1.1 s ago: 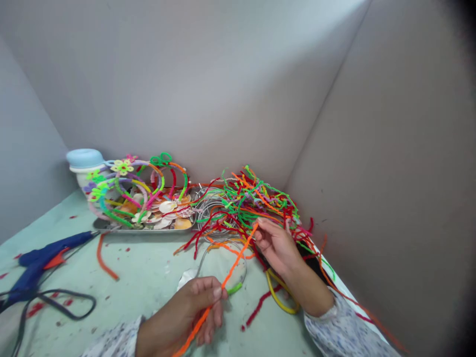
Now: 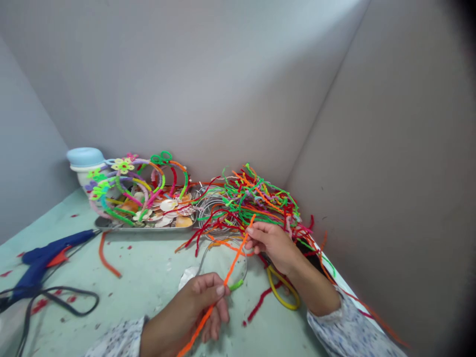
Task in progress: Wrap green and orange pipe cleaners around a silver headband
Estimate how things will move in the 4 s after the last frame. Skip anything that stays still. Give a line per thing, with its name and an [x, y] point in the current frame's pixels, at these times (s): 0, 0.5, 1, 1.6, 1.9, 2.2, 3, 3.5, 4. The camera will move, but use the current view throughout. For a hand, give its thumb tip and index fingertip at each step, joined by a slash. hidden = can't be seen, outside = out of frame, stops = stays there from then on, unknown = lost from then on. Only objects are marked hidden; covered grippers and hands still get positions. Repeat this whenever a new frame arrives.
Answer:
long orange pipe cleaner: [222, 288] [223, 287] [225, 285] [206, 307] [200, 316] [194, 319] [177, 343] [168, 352] outside
left hand: [229, 284]/[225, 299] [230, 285]/[227, 298] [231, 287]/[231, 295] [221, 270]/[227, 279] [223, 274]/[223, 284] [223, 274]/[221, 285] [221, 273]/[217, 283] [218, 275]/[215, 287] [215, 276]/[214, 285]
right hand: [245, 228]/[247, 237] [242, 233]/[245, 239] [233, 245]/[237, 250] [221, 257]/[226, 263] [218, 261]/[223, 270] [220, 262]/[221, 266] [221, 260]/[226, 269] [219, 265]/[225, 276] [220, 260]/[225, 275]

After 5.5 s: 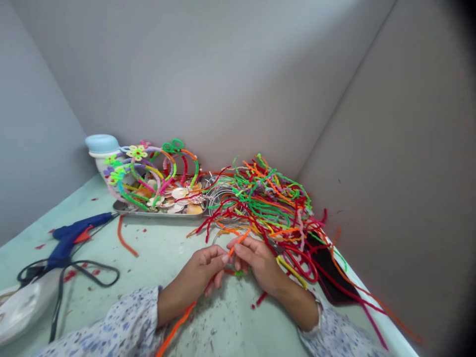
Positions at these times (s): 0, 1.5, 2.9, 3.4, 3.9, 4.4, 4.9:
long orange pipe cleaner: [193, 306] [211, 294] [237, 270] [238, 264] [245, 251] [248, 247] [250, 245]
left hand: [233, 255]/[232, 268] [236, 260]/[235, 272] [241, 268]/[239, 278] [240, 263]/[239, 274] [241, 264]/[240, 279] [237, 260]/[239, 273] [240, 264]/[239, 276]
right hand: [235, 242]/[231, 250] [243, 236]/[239, 246] [266, 220]/[262, 229] [242, 240]/[240, 252] [252, 230]/[246, 240] [260, 226]/[253, 235] [262, 225]/[256, 234]

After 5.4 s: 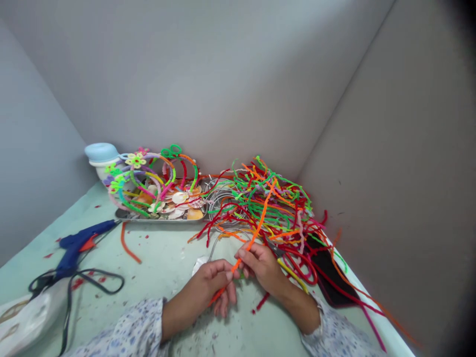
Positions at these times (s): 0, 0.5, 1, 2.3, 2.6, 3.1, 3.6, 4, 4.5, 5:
long orange pipe cleaner: [254, 237] [259, 232] [268, 229] [272, 227] [267, 230] [274, 228] [270, 228] [274, 226] [268, 229] [269, 229]
left hand: [237, 272]/[238, 280] [235, 268]/[239, 279] [236, 269]/[238, 282] [232, 263]/[234, 277] [226, 258]/[233, 274] [232, 265]/[231, 279] [228, 260]/[232, 276] [227, 262]/[231, 277] [231, 266]/[231, 281] [235, 269]/[231, 281]
right hand: [238, 252]/[237, 260] [244, 243]/[242, 251] [255, 234]/[249, 241] [240, 248]/[241, 260] [244, 243]/[244, 253] [244, 244]/[244, 255] [244, 243]/[243, 255] [243, 245]/[241, 254] [243, 244]/[241, 255] [241, 247]/[240, 258]

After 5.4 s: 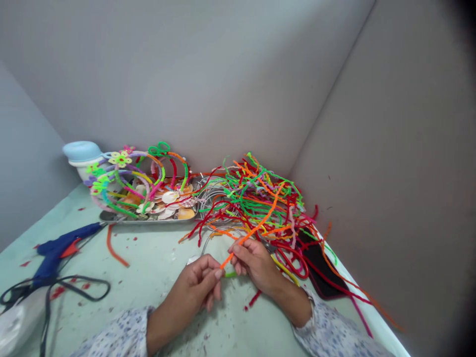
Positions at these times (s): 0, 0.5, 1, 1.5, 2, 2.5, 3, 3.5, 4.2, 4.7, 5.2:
long orange pipe cleaner: [260, 225] [257, 218] [259, 224] [265, 223] [262, 220] [264, 211] [268, 213] [275, 223] [262, 224] [256, 222] [255, 218]
left hand: [226, 271]/[222, 281] [225, 269]/[221, 280] [227, 271]/[221, 283] [228, 272]/[223, 285] [227, 268]/[223, 280] [222, 258]/[222, 278] [223, 264]/[220, 275] [222, 264]/[221, 277] [224, 265]/[222, 276] stops
right hand: [233, 245]/[230, 253] [254, 223]/[245, 227] [260, 218]/[258, 225] [271, 211]/[271, 220] [263, 214]/[259, 219] [235, 241]/[235, 250] [234, 244]/[233, 248] [229, 251]/[231, 260] [228, 252]/[231, 261] [227, 255]/[232, 263] [223, 259]/[232, 266]

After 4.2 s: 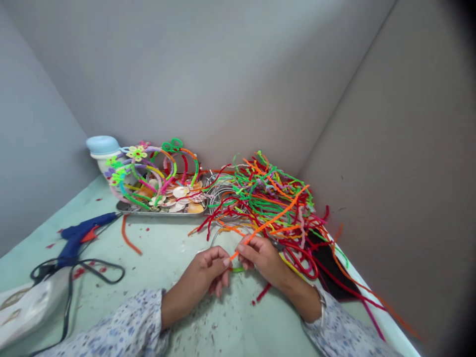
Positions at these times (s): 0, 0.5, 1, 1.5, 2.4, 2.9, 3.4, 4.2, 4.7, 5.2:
long orange pipe cleaner: [272, 220] [266, 218] [265, 215] [267, 212] [275, 215] [277, 218] [270, 218] [245, 208] [246, 207] [242, 202]
left hand: [233, 258]/[230, 268] [233, 260]/[228, 270] [237, 259]/[230, 271] [236, 259]/[230, 272] [234, 256]/[234, 269] [236, 263]/[235, 267] [232, 265]/[237, 262] [228, 254]/[226, 253] [226, 251]/[225, 247] [224, 245]/[223, 243]
right hand: [237, 245]/[240, 255] [236, 249]/[240, 257] [233, 252]/[241, 260] [233, 252]/[240, 260] [242, 239]/[236, 246] [237, 246]/[236, 252] [238, 241]/[241, 254] [290, 259]/[283, 248] [295, 251]/[285, 235] [296, 254]/[283, 237]

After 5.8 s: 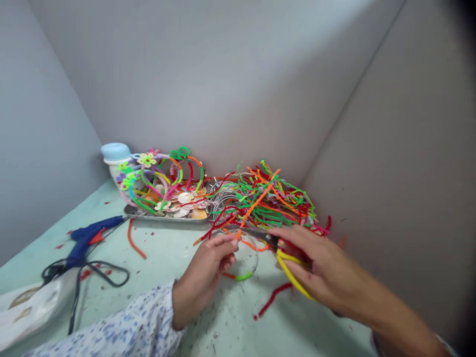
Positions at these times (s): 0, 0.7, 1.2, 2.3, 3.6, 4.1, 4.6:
yellow-handled scissors: [282, 257] [262, 259] [259, 258] [258, 258] [256, 260] [255, 259] [271, 235]
left hand: [241, 244]/[240, 241] [238, 244]/[230, 225] [235, 244]/[228, 225] [235, 242]/[228, 224] [235, 244]/[228, 227] [236, 242]/[228, 225] [239, 250]/[237, 236]
right hand: [286, 259]/[270, 232] [270, 264]/[254, 241] [268, 263]/[251, 239] [267, 260]/[250, 240] [264, 265]/[251, 243] [265, 264]/[250, 247] [265, 236]/[264, 222]

